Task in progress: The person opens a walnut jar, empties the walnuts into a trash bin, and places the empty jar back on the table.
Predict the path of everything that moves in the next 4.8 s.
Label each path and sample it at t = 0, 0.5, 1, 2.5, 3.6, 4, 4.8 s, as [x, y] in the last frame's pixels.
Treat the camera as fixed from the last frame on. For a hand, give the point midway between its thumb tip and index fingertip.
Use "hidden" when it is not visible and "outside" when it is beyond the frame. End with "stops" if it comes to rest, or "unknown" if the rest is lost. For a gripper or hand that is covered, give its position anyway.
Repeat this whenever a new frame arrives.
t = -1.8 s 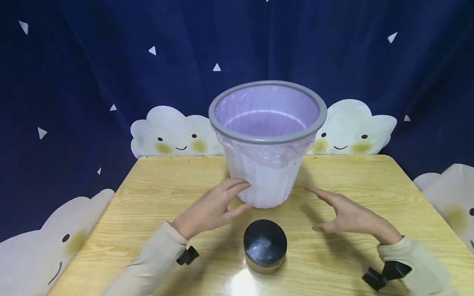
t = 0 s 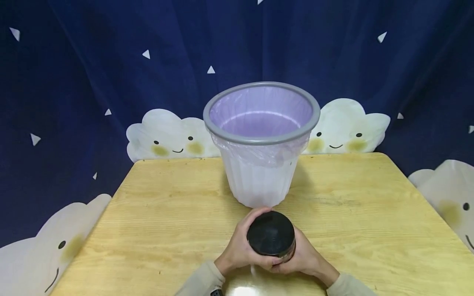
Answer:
walnut jar with red label: [280, 248] [283, 243] [285, 240] [283, 233] [282, 237] stops

